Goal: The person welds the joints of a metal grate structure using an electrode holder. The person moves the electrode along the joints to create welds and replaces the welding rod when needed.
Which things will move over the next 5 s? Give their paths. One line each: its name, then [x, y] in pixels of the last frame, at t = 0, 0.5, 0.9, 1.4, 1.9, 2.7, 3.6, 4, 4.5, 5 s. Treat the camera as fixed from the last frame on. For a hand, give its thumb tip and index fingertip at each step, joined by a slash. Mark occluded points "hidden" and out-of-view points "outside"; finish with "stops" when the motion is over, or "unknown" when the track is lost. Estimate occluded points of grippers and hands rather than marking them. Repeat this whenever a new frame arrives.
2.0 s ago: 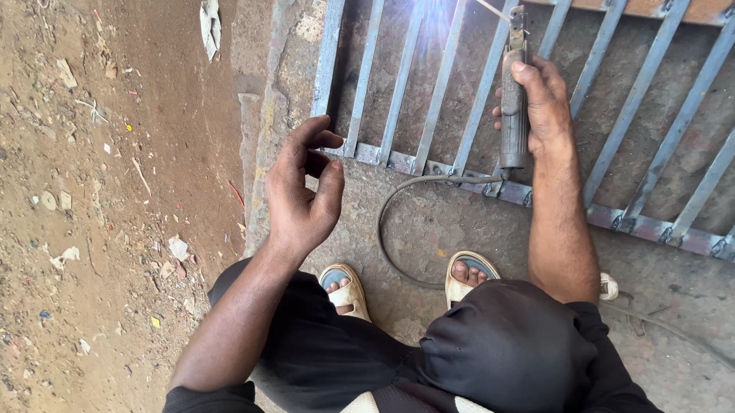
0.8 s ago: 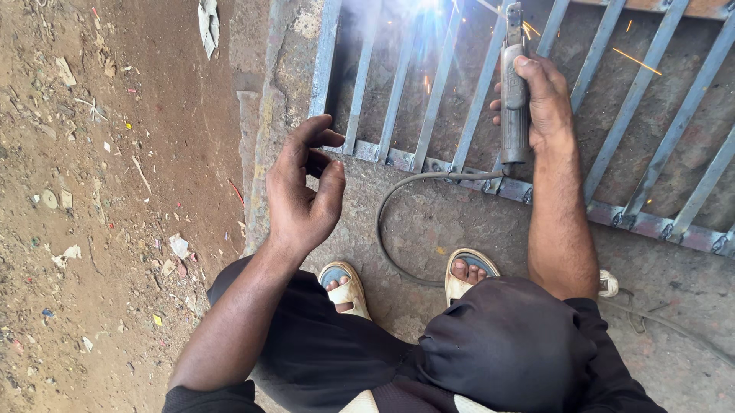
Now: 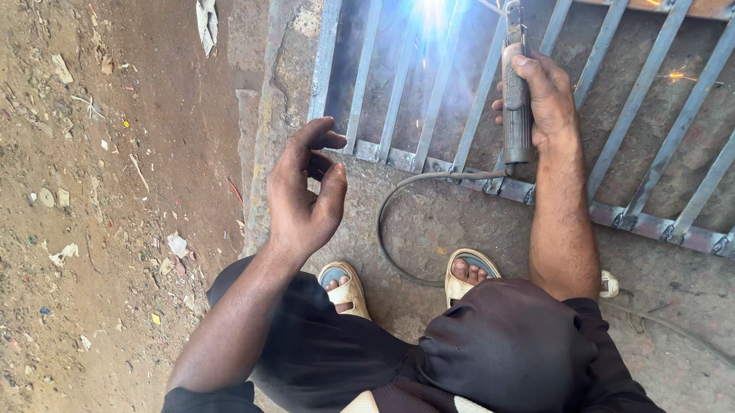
grey electrode holder with welding rod: [516, 88] [516, 88] [516, 85] [516, 87] [507, 93] [487, 78] [522, 88] [518, 86] [511, 85] [513, 80]
left hand: [336, 170]/[326, 121] [337, 170]/[326, 122] [336, 169]/[325, 123] [336, 172]/[327, 124] [345, 163]/[340, 113] [497, 155]/[454, 145] [358, 237]/[337, 149] [252, 195]/[187, 110] [246, 195]/[173, 110] [250, 199]/[174, 102]
right hand: [522, 62]/[518, 52] [522, 60]/[508, 58] [524, 60]/[513, 55] [522, 57]/[510, 60] [512, 61]/[501, 60] [539, 78]/[494, 56] [507, 126]/[534, 81] [507, 127]/[534, 82] [500, 129]/[527, 84] [505, 131]/[531, 88]

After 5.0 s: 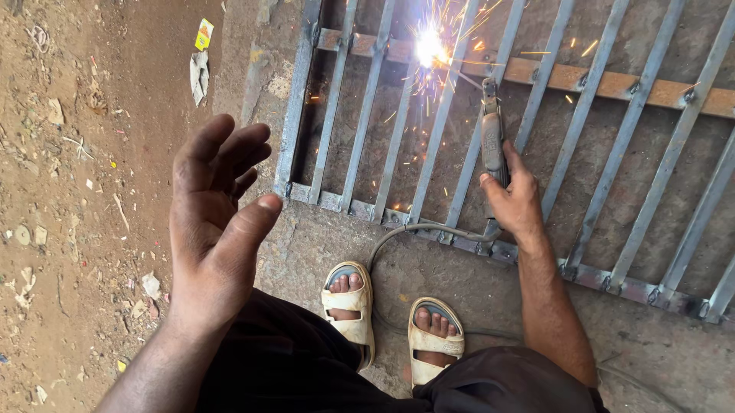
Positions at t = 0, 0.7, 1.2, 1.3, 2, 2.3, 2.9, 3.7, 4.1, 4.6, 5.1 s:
grey electrode holder with welding rod: [493, 138] [494, 139] [496, 135] [496, 135] [491, 132] [489, 134] [502, 135] [522, 137] stops
left hand: [271, 205]/[223, 121] [272, 202]/[224, 118] [275, 202]/[226, 124] [277, 202]/[230, 127] [279, 201]/[231, 119] [283, 199]/[237, 123] [277, 198]/[239, 109] [257, 208]/[223, 120] stops
right hand: [486, 179]/[508, 146] [486, 173]/[499, 136] [488, 169]/[499, 134] [488, 170]/[501, 132] [485, 170]/[509, 133] [485, 168]/[505, 132] [494, 165]/[515, 128] [514, 166]/[536, 134] [514, 168]/[528, 138] stops

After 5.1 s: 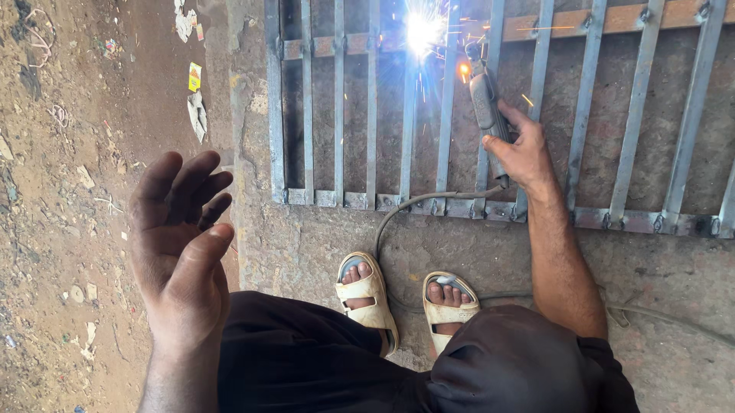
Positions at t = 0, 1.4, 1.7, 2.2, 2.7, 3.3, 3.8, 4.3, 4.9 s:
grey electrode holder with welding rod: [486, 108] [487, 107] [484, 108] [524, 102] outside outside [522, 81] [458, 137] [460, 128]
left hand: [224, 227]/[171, 157] [232, 227]/[183, 164] [236, 231]/[189, 163] [350, 209]/[349, 153] [446, 120]/[458, 96] [514, 106]/[526, 91] [409, 136]/[425, 122] [410, 237]/[428, 189] [413, 225]/[415, 194]
right hand: [486, 139]/[499, 103] [487, 137]/[502, 101] [482, 135]/[497, 99] [518, 120]/[528, 92] outside outside [515, 128]/[531, 88] [456, 166]/[470, 137] [462, 166]/[472, 137]

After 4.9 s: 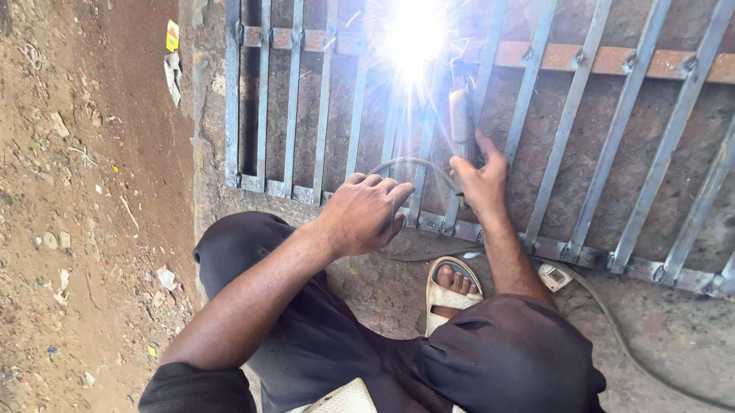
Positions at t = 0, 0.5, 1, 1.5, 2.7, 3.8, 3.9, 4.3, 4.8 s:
grey electrode holder with welding rod: [462, 120] [462, 121] [460, 119] [460, 120] [459, 120] [496, 116] stops
left hand: [400, 217]/[406, 184] [398, 219]/[409, 186] [397, 220]/[407, 186] [399, 222]/[409, 186] [400, 226]/[410, 191] [411, 224]/[424, 191] [411, 224]/[424, 190] [416, 226]/[428, 191] [417, 227]/[432, 188]
right hand: [457, 160]/[471, 131] [456, 155]/[472, 126] [455, 153]/[474, 124] [456, 154]/[468, 122] [458, 154]/[472, 126] [493, 149]/[509, 120] stops

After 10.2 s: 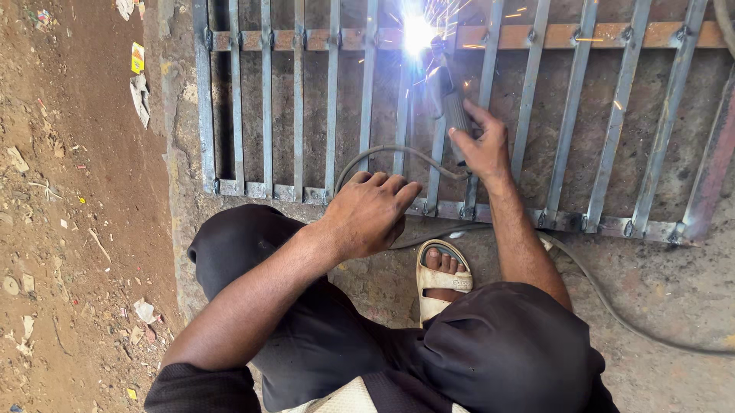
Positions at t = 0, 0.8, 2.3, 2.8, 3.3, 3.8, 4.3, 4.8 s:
grey electrode holder with welding rod: [451, 98] [510, 95] [492, 111] [488, 110] [485, 108] [480, 108] stops
right hand: [455, 130]/[468, 101] [512, 129]/[521, 105] [497, 131]/[501, 107] [497, 129]/[505, 105] [491, 125]/[503, 104] [488, 132]/[496, 109] [484, 123]/[495, 100] [484, 121]/[497, 96]

